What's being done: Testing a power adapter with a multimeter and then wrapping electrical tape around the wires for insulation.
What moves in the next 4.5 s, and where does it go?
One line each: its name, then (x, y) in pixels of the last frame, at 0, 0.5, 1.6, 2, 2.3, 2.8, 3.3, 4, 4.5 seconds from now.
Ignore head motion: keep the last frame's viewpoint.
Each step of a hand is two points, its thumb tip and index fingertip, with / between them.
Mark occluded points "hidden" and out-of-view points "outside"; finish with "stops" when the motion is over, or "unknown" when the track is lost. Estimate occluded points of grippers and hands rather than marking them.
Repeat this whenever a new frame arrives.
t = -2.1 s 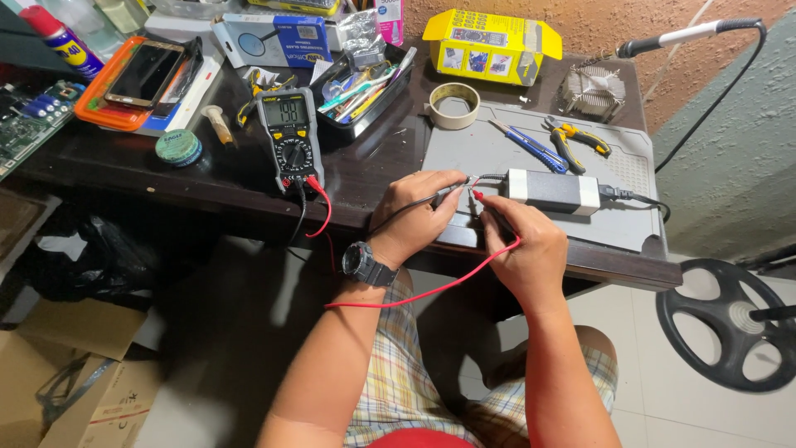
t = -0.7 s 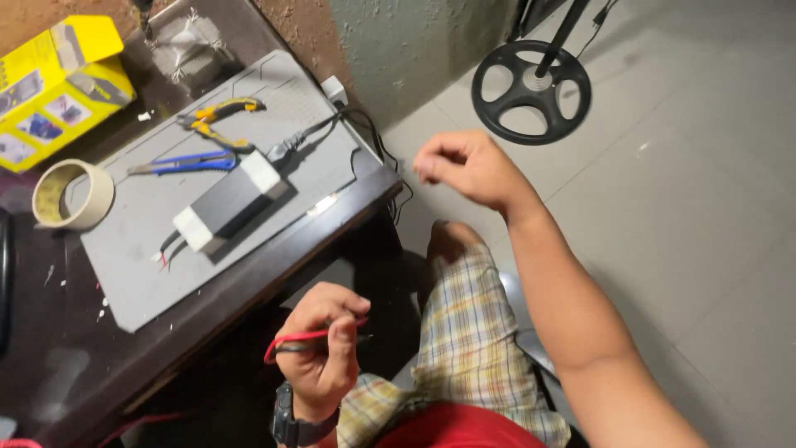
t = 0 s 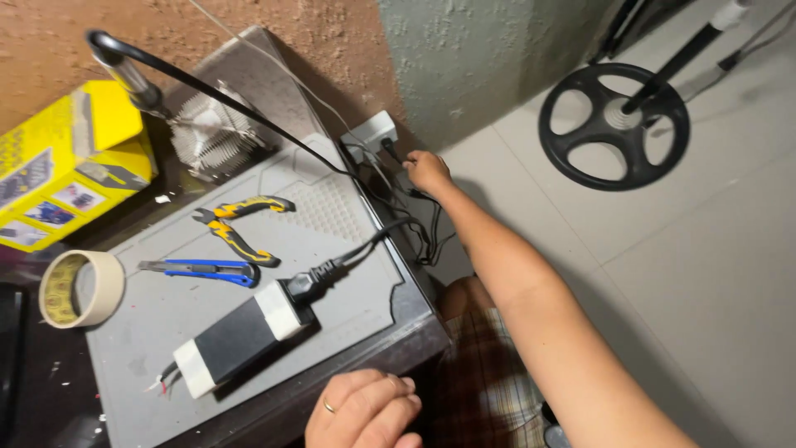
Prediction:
red multimeter probe with lead: hidden hidden outside outside (93, 440) (196, 391) (184, 389) (199, 366) (210, 356)
black multimeter probe with lead: hidden hidden hidden hidden outside (116, 396) (130, 376) (121, 380) (114, 390)
black power cord plug: (392, 151) (416, 193) hidden hidden hidden hidden hidden hidden hidden
left hand: (417, 440)/(418, 400) (418, 382)/(419, 410) outside outside outside (131, 386)/(118, 383) (144, 367)/(136, 361) (137, 372)/(128, 363) (130, 380)/(124, 376)
right hand: (404, 161)/(406, 159) (427, 206)/(431, 213) outside outside outside (171, 388)/(151, 400) (172, 389)/(145, 405) (190, 375)/(158, 382) (199, 367)/(167, 369)

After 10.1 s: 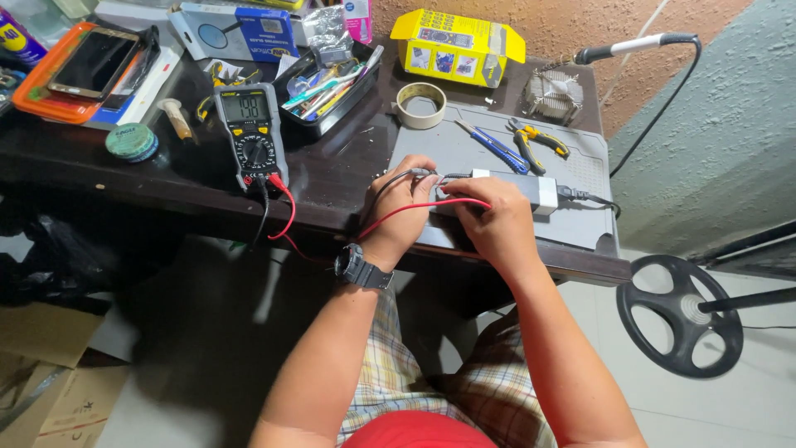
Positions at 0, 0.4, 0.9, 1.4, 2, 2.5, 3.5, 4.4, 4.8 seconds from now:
red multimeter probe with lead: (466, 202) (465, 200) (465, 199) (464, 198) (463, 200) (463, 169) (417, 235) (405, 231) (404, 231)
black multimeter probe with lead: (422, 173) (421, 174) (421, 172) (421, 173) (420, 174) (411, 198) hidden (400, 233) (398, 229)
black power adapter with taped ends: (515, 190) (515, 190) (515, 190) (515, 190) (515, 190) (515, 190) (504, 183) (499, 173) (498, 175)
left hand: (434, 174)/(431, 168) (435, 173)/(433, 170) (435, 174)/(433, 168) (435, 174)/(434, 168) (434, 174)/(433, 169) (416, 195)/(428, 186) (462, 248)/(459, 247) (457, 255)/(474, 239) (452, 254)/(473, 241)
right hand: (454, 203)/(445, 189) (452, 204)/(445, 190) (452, 204)/(445, 192) (453, 204)/(445, 192) (452, 205)/(443, 193) (465, 188)/(451, 176) (502, 191)/(493, 159) (515, 176)/(518, 160) (522, 179)/(517, 164)

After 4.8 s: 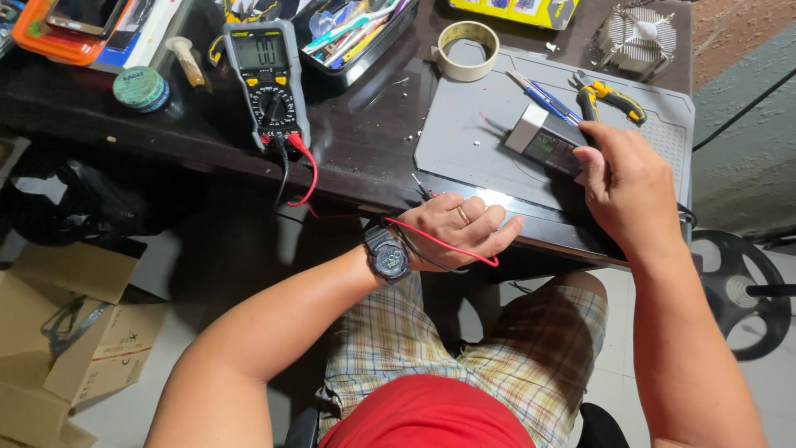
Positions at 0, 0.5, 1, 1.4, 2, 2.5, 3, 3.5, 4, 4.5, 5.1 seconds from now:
red multimeter probe with lead: (442, 205) (441, 203) (439, 201) (434, 197) (434, 197) (402, 275) (380, 327) (357, 359) (398, 319) (399, 334) (412, 316)
black multimeter probe with lead: (434, 203) (431, 201) (427, 200) (424, 198) (424, 199) (395, 275) (375, 326) (355, 363) (374, 355) (396, 345) (411, 300)
black power adapter with taped ends: (555, 142) (557, 144) (544, 156) stops
left hand: (495, 236)/(519, 222) (495, 235)/(520, 220) (501, 230)/(522, 219) (532, 219)/(529, 162) (530, 216)/(528, 155) (497, 299)/(523, 284) (356, 293)/(388, 299) (363, 313)/(367, 327) (420, 333)/(399, 308) (412, 318)/(401, 310) (413, 312)/(414, 307)
right hand: (585, 149)/(581, 130) (559, 178)/(585, 124) (557, 185)/(570, 136) (557, 185)/(573, 134) (558, 186)/(574, 133) (561, 180)/(580, 131) (564, 170)/(577, 150) (561, 173)/(580, 140) (558, 177)/(579, 138) (564, 178)/(584, 141) (561, 181)/(578, 145)

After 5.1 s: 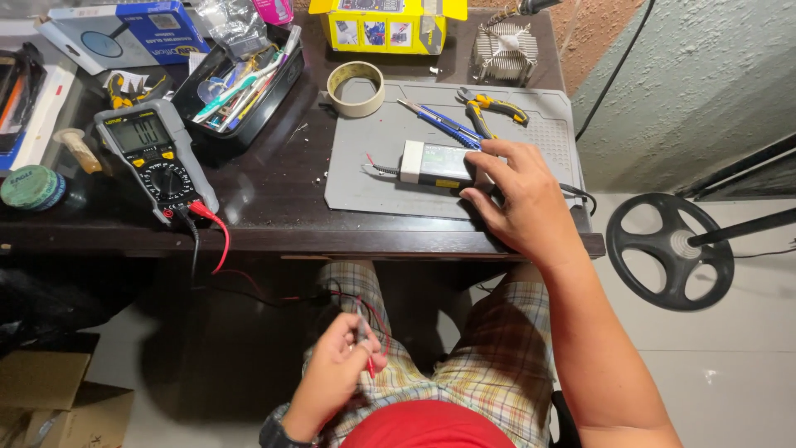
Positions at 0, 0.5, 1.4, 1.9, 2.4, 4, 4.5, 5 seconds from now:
red multimeter probe with lead: (367, 348) hidden hidden hidden (301, 359) (386, 364) (391, 334) (350, 312)
black multimeter probe with lead: (363, 333) (295, 291) (182, 398) (238, 360) (270, 359) (371, 331) (363, 307) (306, 300)
left hand: (368, 344)/(368, 339) (288, 281)/(325, 270) (175, 364)/(208, 358) (246, 356)/(262, 349) (285, 342)/(314, 336) (385, 317)/(416, 331) (380, 283)/(415, 300) (304, 282)/(353, 289)
right hand: (467, 190)/(470, 156) (472, 190)/(475, 149) (343, 315)/(340, 295) (270, 306)/(274, 308) (301, 277)/(281, 273) unknown

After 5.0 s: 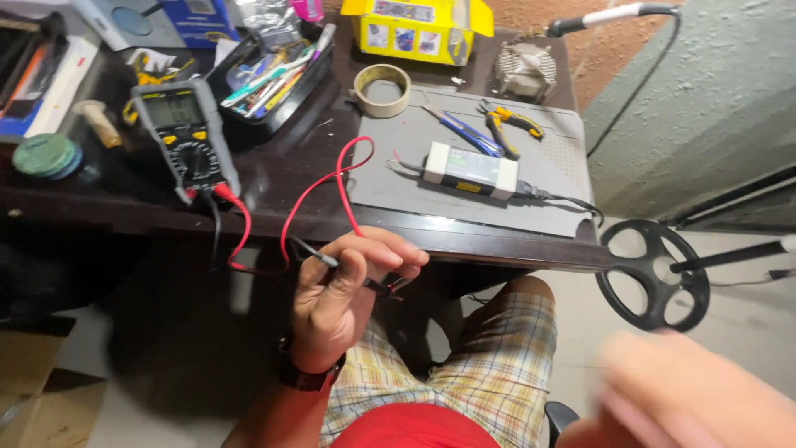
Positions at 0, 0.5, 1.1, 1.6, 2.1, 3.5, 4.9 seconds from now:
red multimeter probe with lead: (393, 286) (457, 262) (474, 141) (454, 252) hidden (452, 135) (442, 149)
black multimeter probe with lead: (351, 271) (322, 260) (328, 152) (318, 141) (253, 149) hidden (343, 172)
left hand: (351, 254)/(395, 265) (307, 246)/(371, 217) (357, 146)/(351, 140) (338, 130)/(341, 125) (262, 128)/(276, 121) (339, 153)/(334, 152) (370, 172)/(362, 162)
right hand: (606, 393)/(631, 433) (470, 263)/(444, 242) (437, 141)/(429, 131) (439, 273)/(429, 266) (423, 134)/(396, 129) (454, 149)/(453, 143) (417, 157)/(420, 146)

